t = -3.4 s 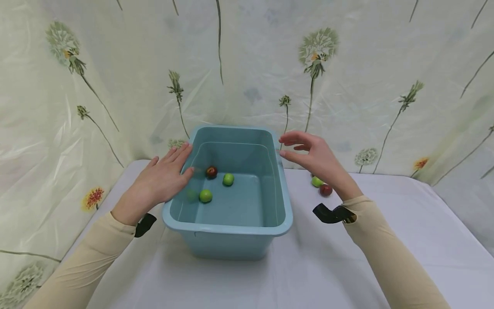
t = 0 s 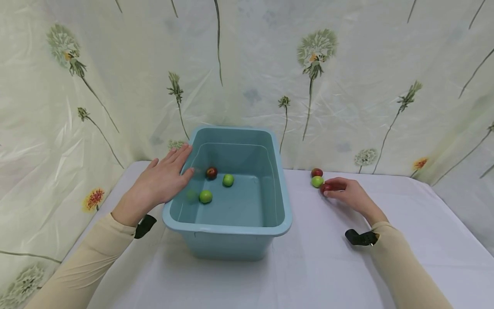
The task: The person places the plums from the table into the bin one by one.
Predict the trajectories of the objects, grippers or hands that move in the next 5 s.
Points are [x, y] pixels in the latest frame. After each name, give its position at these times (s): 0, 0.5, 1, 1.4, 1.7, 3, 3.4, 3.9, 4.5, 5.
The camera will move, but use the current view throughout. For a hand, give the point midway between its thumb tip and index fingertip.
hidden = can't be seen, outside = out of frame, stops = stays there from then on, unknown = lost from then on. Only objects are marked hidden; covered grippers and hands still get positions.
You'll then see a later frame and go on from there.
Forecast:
dark red plum: [326, 190] [326, 183] [322, 177] [318, 170] [314, 167] [296, 153] [290, 148] [274, 144] [257, 142] [246, 148]
right hand: [331, 187] [331, 181] [328, 175] [325, 169] [321, 166] [304, 153] [298, 147] [285, 142] [267, 144] [254, 151]

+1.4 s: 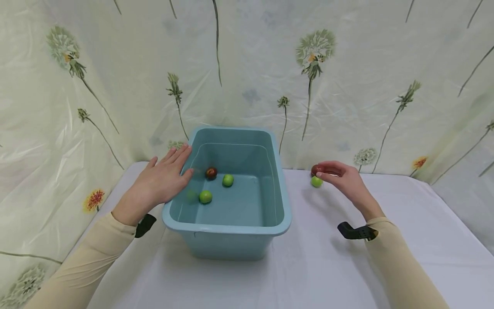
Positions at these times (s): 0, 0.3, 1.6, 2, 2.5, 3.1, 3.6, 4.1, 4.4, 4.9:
dark red plum: [317, 170] [313, 167] [295, 153] [289, 147] [275, 142] [257, 144] [245, 150] [239, 160] [234, 224] [234, 224]
right hand: [324, 169] [320, 165] [303, 153] [297, 147] [284, 142] [266, 145] [253, 151] [247, 161] [247, 162] [253, 157]

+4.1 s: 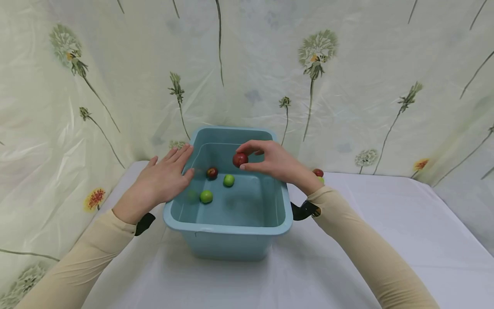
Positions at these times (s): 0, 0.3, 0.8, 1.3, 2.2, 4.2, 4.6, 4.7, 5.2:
dark red plum: [240, 160] [234, 225] stops
right hand: [248, 161] [248, 162] [255, 157] [273, 151] [306, 151] [325, 174] [323, 177] stops

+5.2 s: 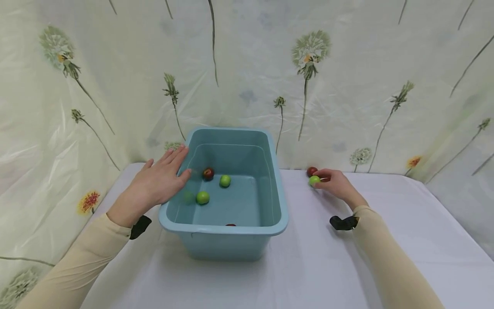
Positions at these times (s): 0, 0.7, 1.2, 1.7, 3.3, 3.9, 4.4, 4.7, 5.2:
green plum: [314, 181] [311, 173] [305, 161] [298, 147] [266, 130] [246, 136] [236, 151] [234, 155] [228, 217]
right hand: [320, 179] [317, 172] [310, 160] [304, 146] [274, 130] [256, 138] [244, 151] [242, 157] [243, 156]

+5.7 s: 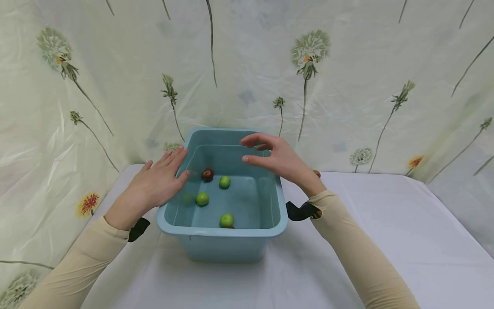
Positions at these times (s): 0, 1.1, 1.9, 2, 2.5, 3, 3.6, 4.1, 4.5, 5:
red plum with a yellow patch: [316, 173] [316, 173] [316, 173] [316, 173] [316, 173] [316, 173] [314, 175] [314, 170] [308, 160] [295, 147]
right hand: [253, 152] [291, 144] [310, 150] [312, 152] [317, 160] [319, 169] [318, 173] [320, 168] [315, 159] [303, 147]

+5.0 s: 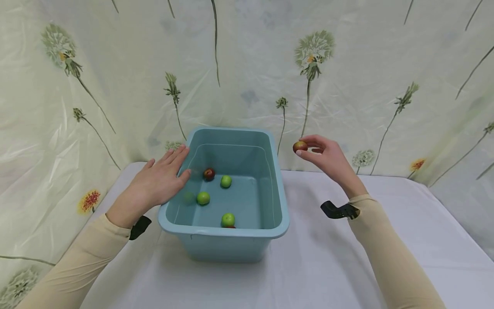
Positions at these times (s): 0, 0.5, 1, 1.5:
red plum with a yellow patch: [300, 148] [283, 140] [259, 141] hidden
right hand: [305, 147] [290, 141] [267, 142] unknown

